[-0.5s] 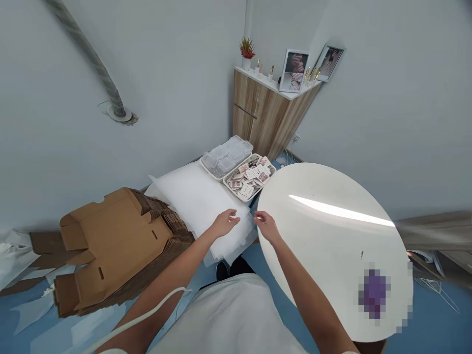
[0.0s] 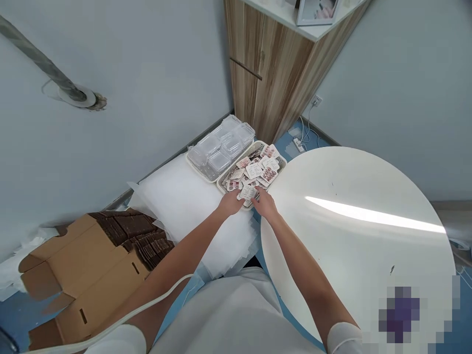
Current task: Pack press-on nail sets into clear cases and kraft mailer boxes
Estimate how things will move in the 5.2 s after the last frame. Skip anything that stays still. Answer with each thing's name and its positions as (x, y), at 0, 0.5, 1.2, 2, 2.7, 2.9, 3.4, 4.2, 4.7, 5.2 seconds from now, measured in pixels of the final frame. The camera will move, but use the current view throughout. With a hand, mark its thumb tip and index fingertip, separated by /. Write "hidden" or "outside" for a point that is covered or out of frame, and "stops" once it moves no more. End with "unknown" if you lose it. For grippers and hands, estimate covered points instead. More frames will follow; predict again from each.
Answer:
white card of press-on nails: (248, 194) (247, 193) (237, 223) (265, 305) (346, 332) (360, 333) (374, 332) (343, 304) (286, 240) (274, 227)
left hand: (244, 200)/(242, 193) (243, 199)/(246, 190) (223, 228)/(229, 220) (251, 311)/(257, 276) (342, 314)/(338, 289) (357, 319)/(352, 297) (366, 333)/(363, 305) (334, 312)/(338, 279) (284, 253)/(284, 232) (272, 235)/(274, 221)
right hand: (253, 200)/(254, 188) (253, 198)/(253, 188) (249, 229)/(245, 221) (279, 329)/(286, 298) outside/(360, 338) outside/(375, 337) (399, 345)/(385, 323) (345, 324)/(356, 295) (288, 256)/(295, 236) (277, 239)/(284, 221)

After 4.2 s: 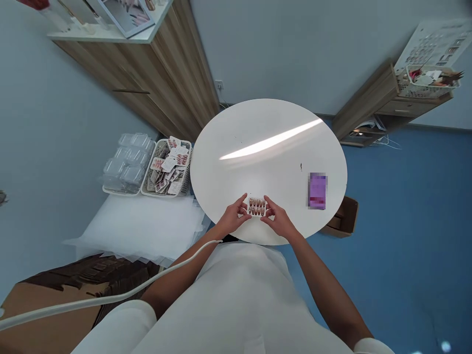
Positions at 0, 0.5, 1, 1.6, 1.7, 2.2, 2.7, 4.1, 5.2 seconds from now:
white card of press-on nails: (257, 207) (215, 197) (209, 195) (208, 192) (207, 190) (203, 184) stops
left hand: (250, 216)/(247, 195) (214, 206)/(211, 192) (206, 201)/(206, 191) (203, 200)/(201, 186) (203, 198)/(200, 184) (199, 193)/(196, 180) (196, 212)/(195, 204) (131, 246)/(134, 235) (133, 185)/(129, 181)
right hand: (262, 218)/(264, 196) (221, 206)/(221, 189) (216, 201)/(216, 186) (207, 200)/(217, 185) (206, 198)/(216, 183) (203, 194)/(212, 180) (217, 212)/(222, 199) (155, 221)/(160, 220) (138, 176)/(142, 169)

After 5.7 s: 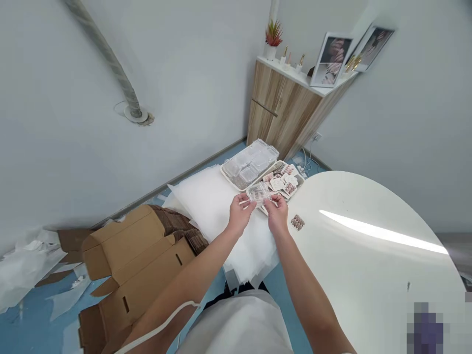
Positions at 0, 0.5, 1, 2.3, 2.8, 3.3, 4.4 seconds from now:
clear hinged plastic case: (258, 194) (285, 275) (343, 314) (380, 313) (374, 315) (380, 326) (375, 320)
left hand: (256, 203)/(247, 195) (283, 289)/(281, 271) (342, 331)/(335, 304) (388, 325)/(374, 299) (381, 316)/(371, 295) (381, 347)/(376, 304) (371, 346)/(359, 319)
right hand: (267, 200)/(272, 197) (308, 295)/(310, 275) (369, 338)/(364, 317) (406, 335)/(398, 318) (388, 351)/(391, 324) outside/(395, 337) (405, 333)/(390, 318)

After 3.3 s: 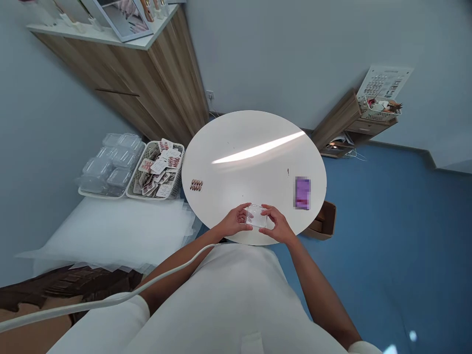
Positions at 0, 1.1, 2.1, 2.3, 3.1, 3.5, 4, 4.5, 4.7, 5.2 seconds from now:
white card of press-on nails: (196, 185) (196, 185) (196, 185) (196, 185) (196, 185) (196, 185) (196, 186) (198, 186) (201, 189) (250, 212)
clear hinged plastic case: (256, 215) (260, 213) (254, 205) (254, 206) (256, 197) stops
left hand: (252, 230)/(251, 204) (257, 231)/(253, 220) (250, 220)/(246, 211) (249, 224)/(244, 212) (250, 219)/(246, 207) (221, 210)/(222, 201) (191, 192)/(194, 178) (192, 192)/(194, 179) (198, 197)/(198, 181) (245, 219)/(246, 204)
right hand: (261, 231)/(261, 216) (268, 208)/(265, 205) (259, 221)/(260, 210) (262, 222)/(262, 212) (264, 215)/(265, 206) (254, 209)/(257, 198) (201, 194)/(203, 180) (201, 193)/(203, 181) (207, 195)/(208, 182) (254, 221)/(255, 203)

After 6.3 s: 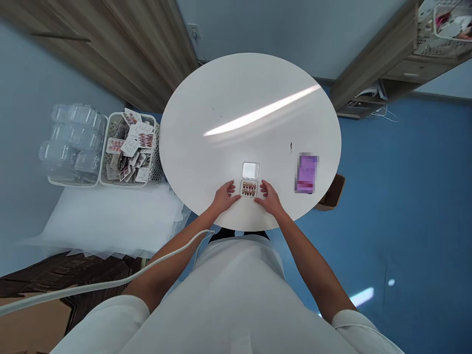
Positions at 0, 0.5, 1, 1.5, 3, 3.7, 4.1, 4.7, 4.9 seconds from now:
white card of press-on nails: (249, 189) (245, 194) (230, 221) (223, 237) (225, 227) (231, 223) (233, 215) (216, 196) (196, 193)
clear hinged plastic case: (249, 181) (246, 187) (232, 212) (224, 231) (225, 225) (231, 222) (233, 214) (215, 196) (195, 192)
left hand: (241, 196)/(234, 181) (238, 194)/(239, 186) (216, 224)/(223, 205) (212, 233)/(219, 220) (214, 239)/(222, 233) (221, 235)/(219, 236) (220, 227)/(223, 207) (208, 208)/(204, 194) (191, 204)/(186, 191)
right hand: (255, 200)/(262, 181) (253, 197)/(254, 184) (247, 214)/(243, 202) (237, 232)/(236, 216) (232, 242)/(243, 221) (237, 234)/(247, 220) (240, 225)/(253, 208) (221, 208)/(225, 186) (201, 201)/(204, 181)

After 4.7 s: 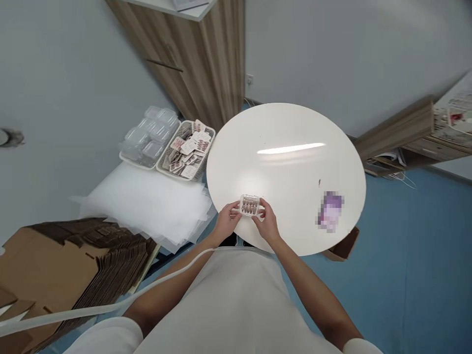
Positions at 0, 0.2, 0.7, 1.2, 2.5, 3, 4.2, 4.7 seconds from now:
white card of press-on nails: (250, 206) (233, 199) (219, 180) (218, 177) (220, 174) (220, 174) (220, 174) hidden
clear hinged plastic case: (250, 206) (232, 198) (219, 180) (218, 176) (220, 174) (220, 174) (220, 174) hidden
white foam wrapping sheet: (146, 204) (146, 204) (146, 204) (146, 204) (146, 204) (146, 204) (133, 213) (151, 215)
left hand: (241, 214)/(240, 201) (225, 207)/(224, 195) (213, 190)/(213, 176) (214, 189)/(209, 174) (165, 229)/(166, 221) (149, 207)/(161, 202) (145, 233)/(156, 225) unknown
right hand: (253, 217)/(260, 200) (236, 207)/(242, 191) (219, 189)/(228, 176) (218, 190)/(229, 174) (179, 224)/(182, 214) (168, 203)/(173, 189) (155, 195)/(153, 192) (181, 198)/(166, 192)

